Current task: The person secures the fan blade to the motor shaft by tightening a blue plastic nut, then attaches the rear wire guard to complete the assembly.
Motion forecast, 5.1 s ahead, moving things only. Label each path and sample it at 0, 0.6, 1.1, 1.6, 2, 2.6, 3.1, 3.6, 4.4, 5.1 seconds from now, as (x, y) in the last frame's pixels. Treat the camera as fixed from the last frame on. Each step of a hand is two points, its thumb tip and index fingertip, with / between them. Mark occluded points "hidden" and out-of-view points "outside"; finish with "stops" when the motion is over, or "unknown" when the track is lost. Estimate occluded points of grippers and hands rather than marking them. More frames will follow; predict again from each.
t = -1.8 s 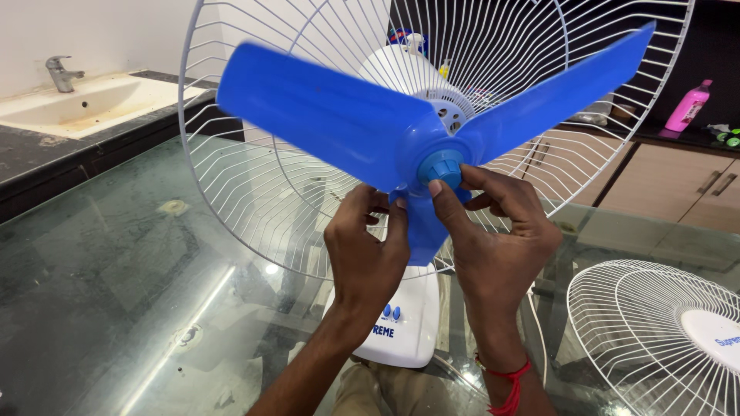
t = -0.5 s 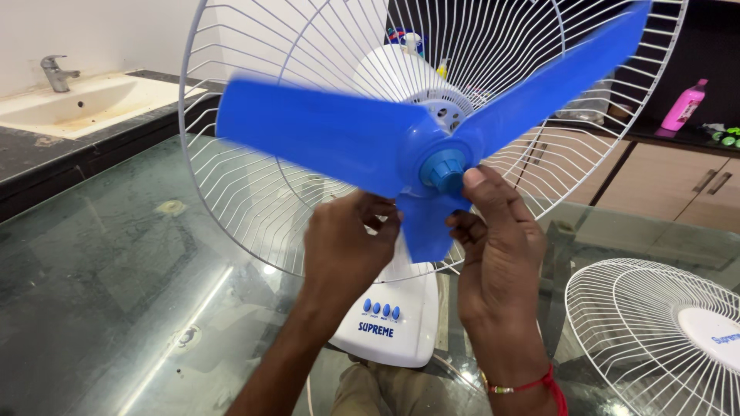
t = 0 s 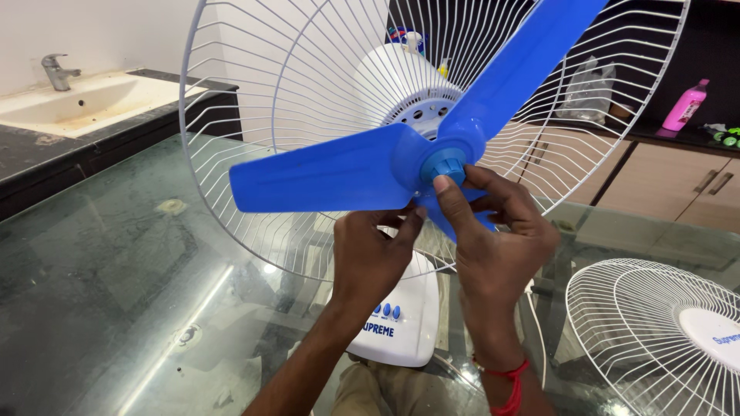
left hand: (419, 210)/(415, 205) (387, 191)/(384, 189) (370, 177)/(377, 139) (394, 206)/(391, 190) (429, 215)/(429, 205) (419, 210)/(413, 204) (381, 189)/(374, 170) (373, 190)/(369, 138) (413, 208)/(409, 203) (401, 202)/(399, 200)
right hand: (443, 185)/(467, 169) (437, 191)/(466, 161) (438, 195)/(454, 172) (497, 183)/(501, 171) (454, 183)/(467, 170) (442, 188)/(466, 168) (439, 194)/(466, 167) (440, 201)/(457, 171) (453, 182)/(469, 170) (439, 192)/(467, 167)

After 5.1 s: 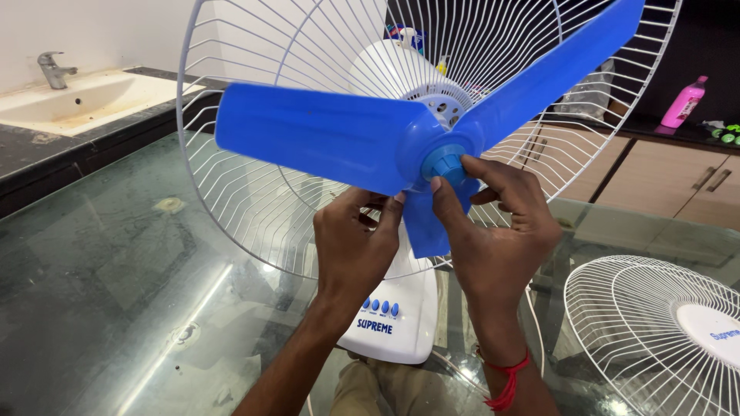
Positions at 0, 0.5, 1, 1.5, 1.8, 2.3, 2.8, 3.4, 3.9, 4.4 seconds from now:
left hand: (400, 194)/(399, 193) (379, 172)/(379, 166) (399, 199)/(394, 194) (421, 202)/(418, 201) (405, 195)/(402, 193) (380, 178)/(377, 170) (369, 172)/(367, 156) (373, 177)/(371, 162) stops
right hand: (439, 184)/(467, 158) (435, 188)/(449, 162) (490, 173)/(493, 161) (456, 173)/(465, 166) (444, 180)/(469, 160) (436, 186)/(465, 161) (443, 192)/(443, 183) (454, 178)/(474, 168) (436, 189)/(466, 162) (446, 192)/(464, 171)

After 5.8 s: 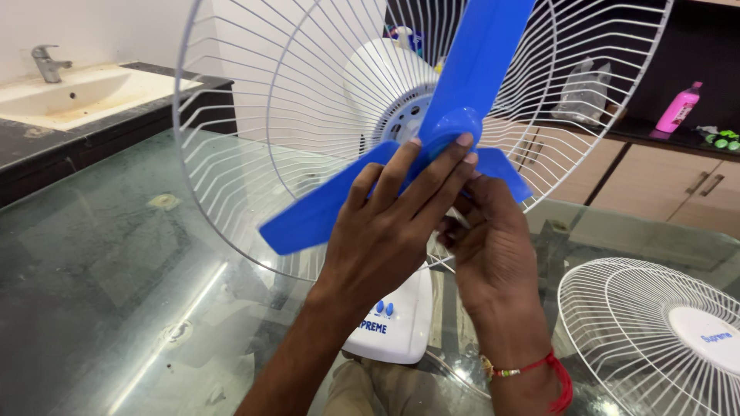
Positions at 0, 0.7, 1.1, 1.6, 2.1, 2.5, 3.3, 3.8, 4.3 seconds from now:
blue three-blade fan propeller: (442, 131) (434, 139) (430, 136) (433, 138) (432, 138) (441, 137) (432, 133) stops
left hand: (427, 204)/(460, 159) (416, 199)/(441, 172) (413, 218)/(436, 186) (420, 224)/(442, 186) (415, 225)/(440, 186) (430, 203)/(451, 169) (418, 184)/(448, 154) (434, 176)/(435, 151) (434, 183)/(447, 157)
right hand: (484, 178)/(468, 181) (475, 176)/(470, 175) (456, 175)/(468, 161) (468, 180)/(517, 119) (458, 200)/(500, 119) (447, 177)/(481, 126) (449, 188)/(476, 137) (444, 188)/(474, 136) (443, 187)/(476, 130)

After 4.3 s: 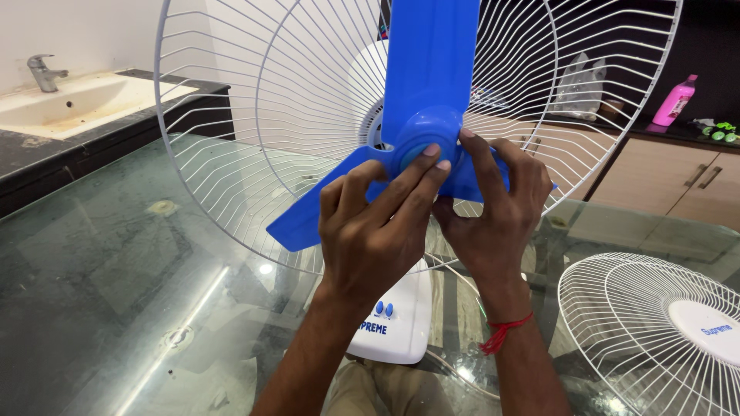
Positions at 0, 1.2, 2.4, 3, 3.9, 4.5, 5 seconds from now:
blue plastic nut: (425, 159) (428, 172) (433, 170) (429, 172) (429, 171) (430, 172) (430, 177)
left hand: (427, 187)/(438, 161) (424, 189)/(400, 161) (396, 178)/(395, 151) (392, 179)/(390, 153) (393, 178)/(391, 154) (396, 184)/(396, 159) (391, 191)/(402, 160)
right hand: (437, 190)/(467, 134) (440, 196)/(480, 157) (418, 190)/(442, 163) (423, 207)/(436, 175) (429, 185)/(452, 166) (427, 193)/(451, 163) (429, 197)/(444, 171)

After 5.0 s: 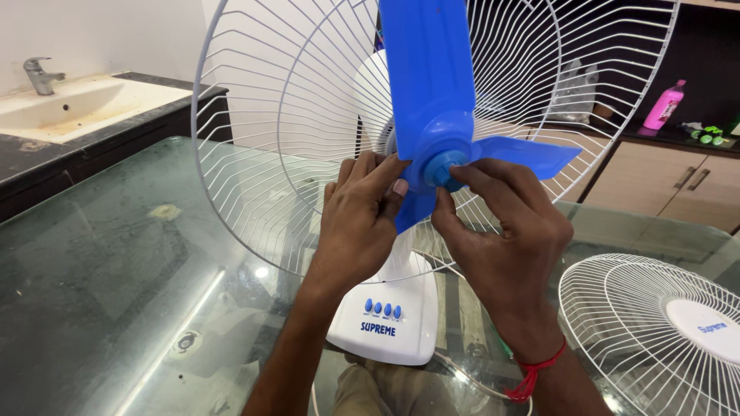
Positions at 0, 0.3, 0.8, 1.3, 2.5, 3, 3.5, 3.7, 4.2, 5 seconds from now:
left hand: (402, 186)/(413, 154) (416, 183)/(432, 163) (414, 180)/(429, 159) (416, 182)/(430, 152) (424, 179)/(431, 148) (424, 181)/(429, 158) (416, 172)/(394, 159) (412, 172)/(393, 164) (409, 172)/(389, 161) (405, 173)/(383, 161)
right hand: (442, 191)/(459, 165) (451, 196)/(467, 166) (448, 190)/(472, 161) (456, 192)/(448, 167) (450, 189)/(464, 161) (445, 202)/(455, 178) (453, 195)/(468, 169) (445, 193)/(471, 162) (439, 185)/(458, 156) (437, 214)/(416, 191)

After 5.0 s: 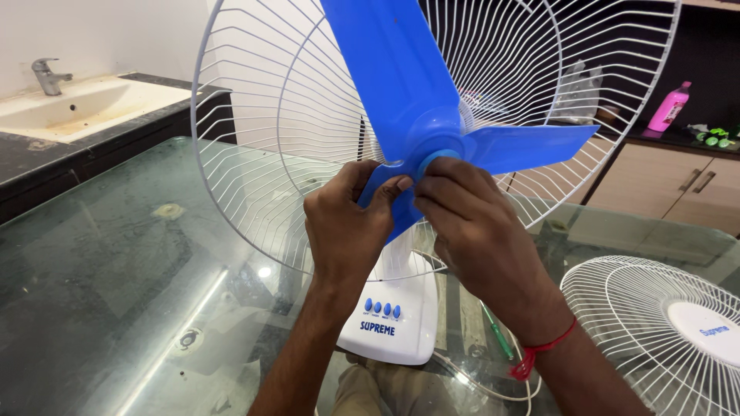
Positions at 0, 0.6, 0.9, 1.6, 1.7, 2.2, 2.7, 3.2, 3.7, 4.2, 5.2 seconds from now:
blue three-blade fan propeller: (427, 143) (417, 150) (415, 146) (421, 146) (419, 148) (418, 147) (415, 158) (415, 158) (415, 158) (414, 159) (480, 178)
blue plastic nut: (439, 163) (428, 175) (428, 175) (431, 173) (427, 175) (419, 171) (422, 176) (422, 176) (422, 176) (421, 172) (508, 173)
white table fan with rear wire guard: (395, 261) (395, 261) (395, 261) (395, 261) (395, 261) (395, 261) (395, 261) (395, 261) (395, 261) (394, 259) (405, 276)
left hand: (403, 177)/(382, 165) (390, 178)/(383, 159) (416, 191)/(386, 162) (422, 187)/(395, 165) (418, 188)/(396, 165) (395, 182)/(390, 165) (248, 156)/(242, 152) (188, 199)/(198, 167) (316, 273)/(311, 229) (367, 292)/(351, 249) (399, 305)/(370, 276)
right hand: (434, 219)/(414, 195) (445, 215)/(475, 165) (421, 196)/(471, 118) (434, 197)/(454, 158) (425, 196)/(450, 165) (420, 210)/(417, 179) (565, 202)/(583, 190) (531, 231)/(564, 200) (465, 277)/(485, 243) (402, 334)/(429, 295) (458, 350)/(434, 288)

